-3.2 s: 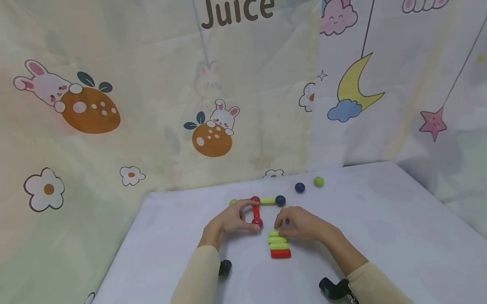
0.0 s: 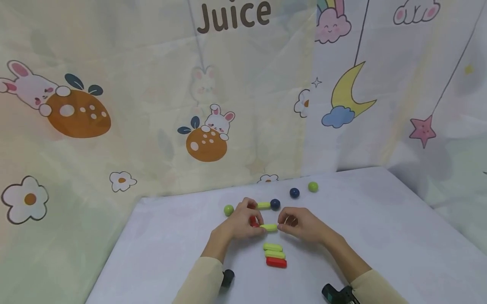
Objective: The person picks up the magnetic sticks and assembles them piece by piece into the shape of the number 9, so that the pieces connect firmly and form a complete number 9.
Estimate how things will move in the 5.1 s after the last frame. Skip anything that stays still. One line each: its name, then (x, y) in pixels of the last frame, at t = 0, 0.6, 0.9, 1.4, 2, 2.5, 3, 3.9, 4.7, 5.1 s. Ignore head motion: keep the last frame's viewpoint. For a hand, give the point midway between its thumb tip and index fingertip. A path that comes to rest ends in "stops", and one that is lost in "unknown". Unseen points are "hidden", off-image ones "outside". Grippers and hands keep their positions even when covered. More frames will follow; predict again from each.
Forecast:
yellow-green magnetic stick: (273, 247) (272, 247) (276, 247) (289, 243) (293, 236) (294, 226) (290, 219) (283, 217) (280, 215) (279, 215)
left hand: (265, 231) (265, 231) (265, 231) (262, 233) (264, 232) (266, 208) stops
right hand: (280, 229) (275, 249) (280, 250) (290, 247) (294, 240) (296, 229) (292, 223) (285, 220) stops

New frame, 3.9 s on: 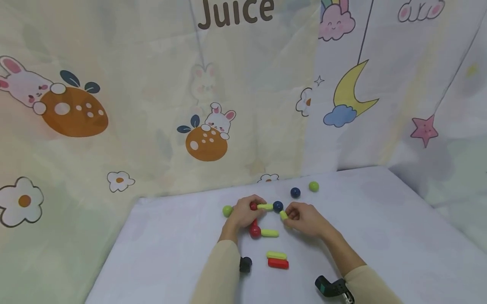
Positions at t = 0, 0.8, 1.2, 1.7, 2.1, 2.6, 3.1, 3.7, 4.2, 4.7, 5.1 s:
dark blue magnetic ball: (295, 193) (295, 193) (295, 193) (295, 193) (295, 193) (294, 193) (294, 196) (298, 205) (301, 211) (303, 216) (303, 220)
left hand: (266, 209) (268, 208) (268, 208) (269, 208) (269, 209) (268, 209) (268, 210) (267, 211) (271, 219) (271, 232) (272, 240)
right hand: (287, 221) (285, 218) (284, 220) (288, 214) (292, 203) (292, 199) (292, 203) (299, 210) (300, 213) (301, 220) (302, 222)

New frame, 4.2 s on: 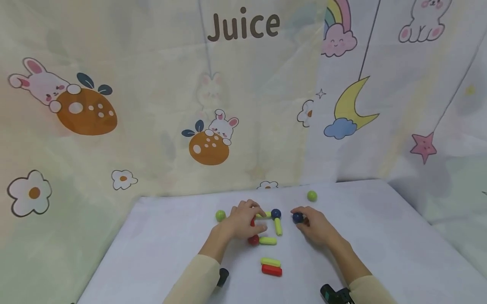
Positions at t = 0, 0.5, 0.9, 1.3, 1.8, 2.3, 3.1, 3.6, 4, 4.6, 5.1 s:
dark blue magnetic ball: (298, 218) (299, 223) (299, 227) (295, 234) (290, 241) (284, 241) (282, 239) stops
left hand: (268, 225) (267, 237) (267, 245) (268, 248) (269, 245) (269, 243) (267, 244) (272, 243) stops
right hand: (297, 220) (298, 227) (298, 229) (294, 237) (288, 245) (284, 244) (281, 241) (279, 240) (283, 226) (279, 224) (280, 221)

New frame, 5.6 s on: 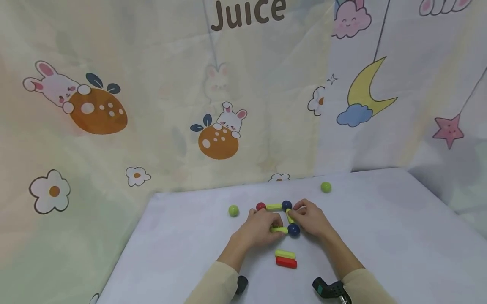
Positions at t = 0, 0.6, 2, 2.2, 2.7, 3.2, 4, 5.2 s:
yellow-green magnetic stick: (285, 254) (285, 254) (285, 254) (285, 254) (285, 254) (285, 254) (284, 256) (294, 247)
left hand: (285, 234) (284, 232) (271, 222) stops
right hand: (294, 213) (293, 213) (293, 216) (294, 215) (293, 218) (283, 234) (283, 256) (295, 253)

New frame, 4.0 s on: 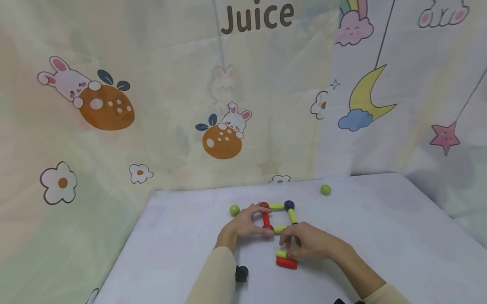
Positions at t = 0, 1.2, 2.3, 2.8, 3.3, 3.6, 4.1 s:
yellow-green magnetic stick: (285, 254) (295, 246) (300, 239) stops
right hand: (285, 254) (296, 251) (304, 242) (304, 239) (307, 227) (312, 211) (317, 197)

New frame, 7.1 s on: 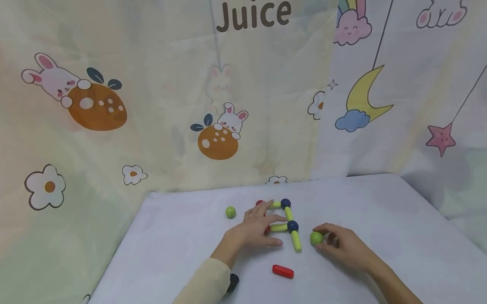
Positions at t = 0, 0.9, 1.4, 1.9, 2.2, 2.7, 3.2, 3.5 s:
green magnetic ball: (317, 239) (312, 254) (307, 256) stops
left hand: (287, 234) (299, 240) (299, 243) (301, 242) (301, 240) (290, 239) (281, 256) (280, 269)
right hand: (316, 241) (313, 258) (309, 261) (306, 260) (306, 260) (305, 257) (302, 251) (300, 247)

